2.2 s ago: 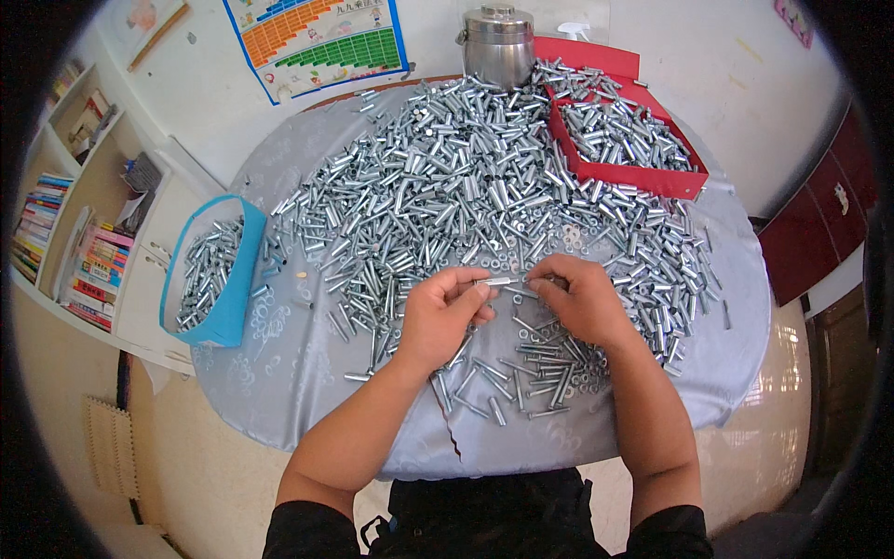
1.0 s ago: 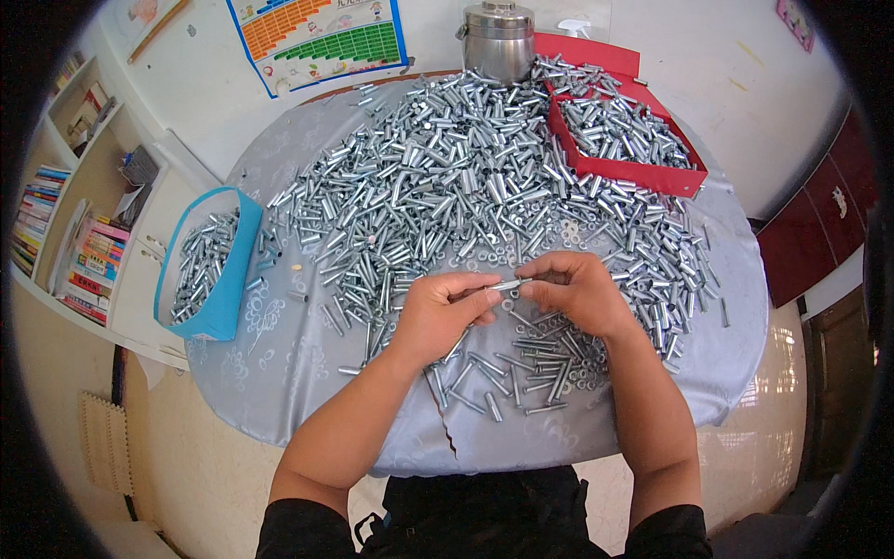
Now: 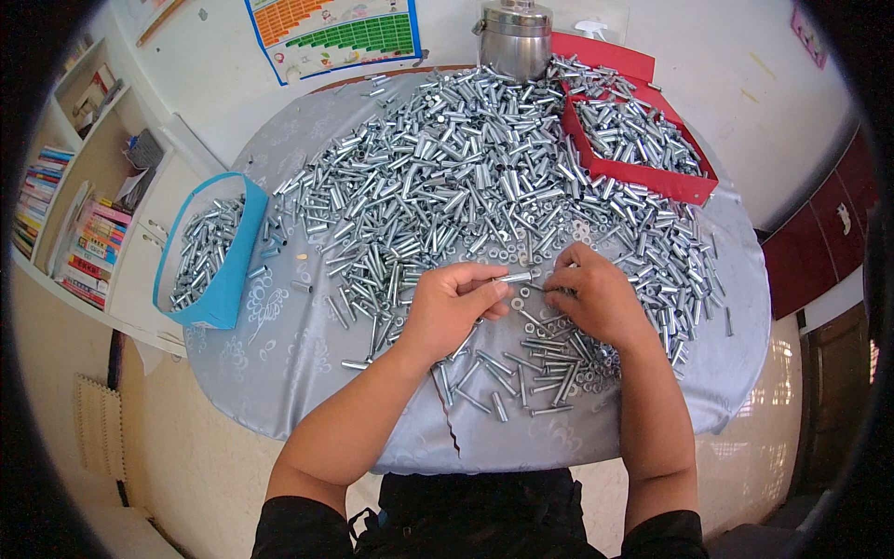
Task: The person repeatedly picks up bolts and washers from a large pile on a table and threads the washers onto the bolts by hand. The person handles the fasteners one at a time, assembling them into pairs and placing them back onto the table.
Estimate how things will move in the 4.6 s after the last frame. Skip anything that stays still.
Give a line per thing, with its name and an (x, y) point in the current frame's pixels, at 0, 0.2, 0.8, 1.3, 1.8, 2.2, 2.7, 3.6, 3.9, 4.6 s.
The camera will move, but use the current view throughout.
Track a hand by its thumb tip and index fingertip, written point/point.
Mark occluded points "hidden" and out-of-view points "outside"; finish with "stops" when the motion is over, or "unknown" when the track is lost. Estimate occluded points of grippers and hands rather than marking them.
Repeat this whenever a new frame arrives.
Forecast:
right hand: (557, 295)/(553, 286) (559, 288)/(554, 280) (552, 284)/(552, 275) (543, 284)/(542, 272) (540, 288)/(537, 276) (541, 300)/(531, 289) (542, 277)/(538, 263) (546, 260)/(541, 276) (544, 275)/(540, 273) (543, 274)/(540, 281)

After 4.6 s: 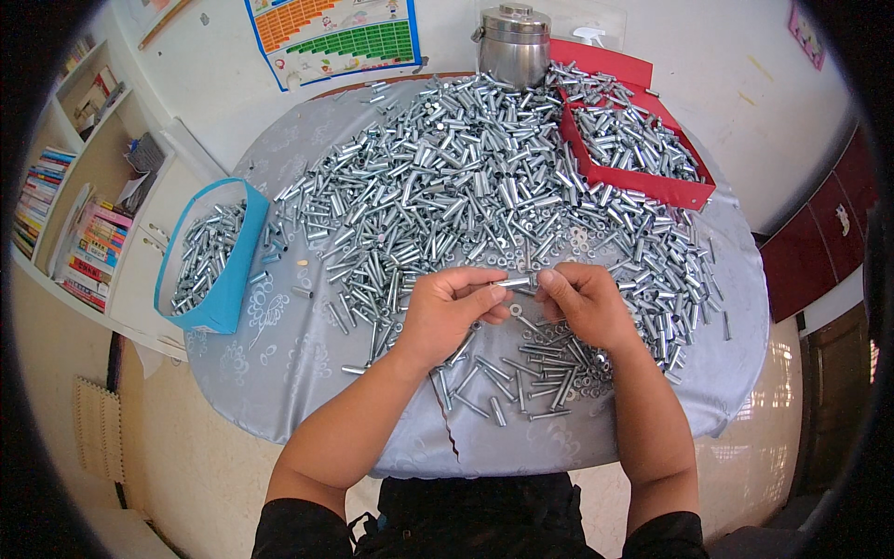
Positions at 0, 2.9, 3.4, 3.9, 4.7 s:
silver bolt: (524, 292) (518, 289) (504, 275) (496, 271) (505, 278)
left hand: (497, 290)/(503, 275) (463, 264)/(468, 254) (489, 283)/(493, 271) (479, 279)/(482, 267) (488, 284)/(495, 273)
right hand: (542, 281)/(539, 287) (540, 298)/(540, 291) (562, 270)/(561, 259) (559, 288)/(560, 276) (550, 292)/(542, 272)

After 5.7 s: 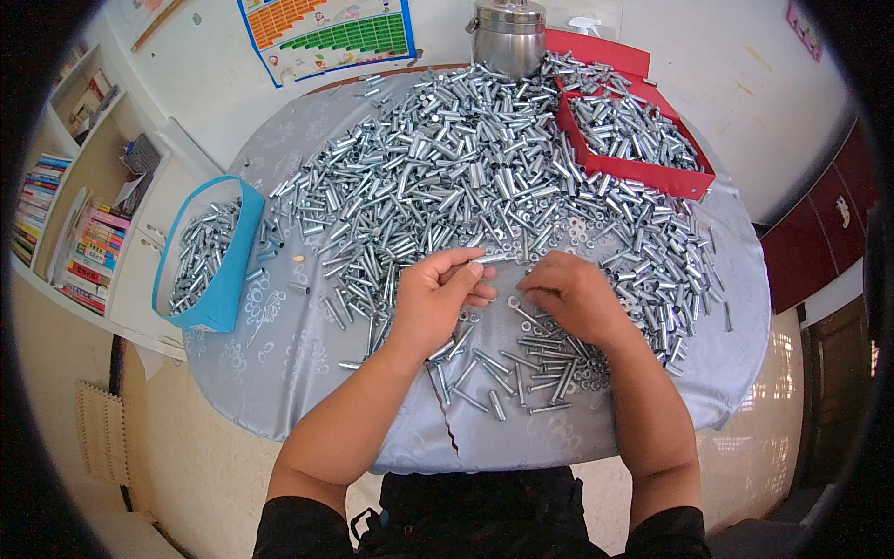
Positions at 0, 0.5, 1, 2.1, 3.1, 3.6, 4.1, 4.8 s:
silver bolt: (490, 259) (497, 263) (487, 256) (497, 262) (470, 239) (496, 259) (500, 264) (504, 265)
silver metal sleeve: (494, 257) (500, 262) (491, 256) (501, 262) (473, 238) (499, 259) (504, 263) (505, 265)
flat metal washer: (513, 302) (513, 302) (513, 302) (521, 261) (489, 234) (515, 257) (521, 261) (520, 265)
left hand: (477, 269)/(484, 254) (481, 272)/(487, 259) (473, 265)/(479, 253) (482, 272)/(488, 258) (454, 251)/(459, 238) (480, 269)/(486, 255) (485, 273)/(493, 258) (486, 274)/(494, 260)
right hand: (534, 294)/(527, 285) (524, 308)/(517, 301) (527, 291)/(521, 281) (525, 272)/(526, 260) (502, 302)/(498, 292) (530, 262)/(530, 255) (530, 266)/(526, 258) (547, 287)/(549, 273)

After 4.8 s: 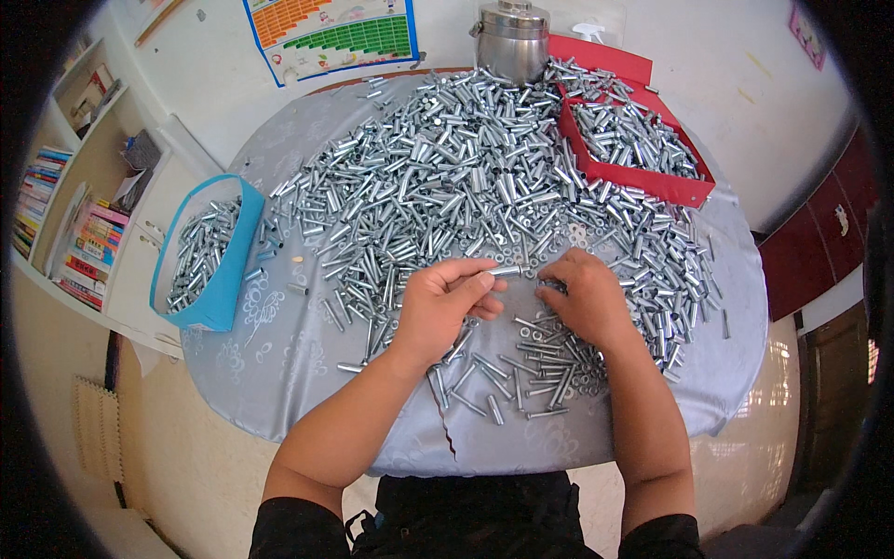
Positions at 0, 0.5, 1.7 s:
right hand: (547, 292)/(549, 278) (536, 278)/(532, 263) (538, 267)/(533, 283)

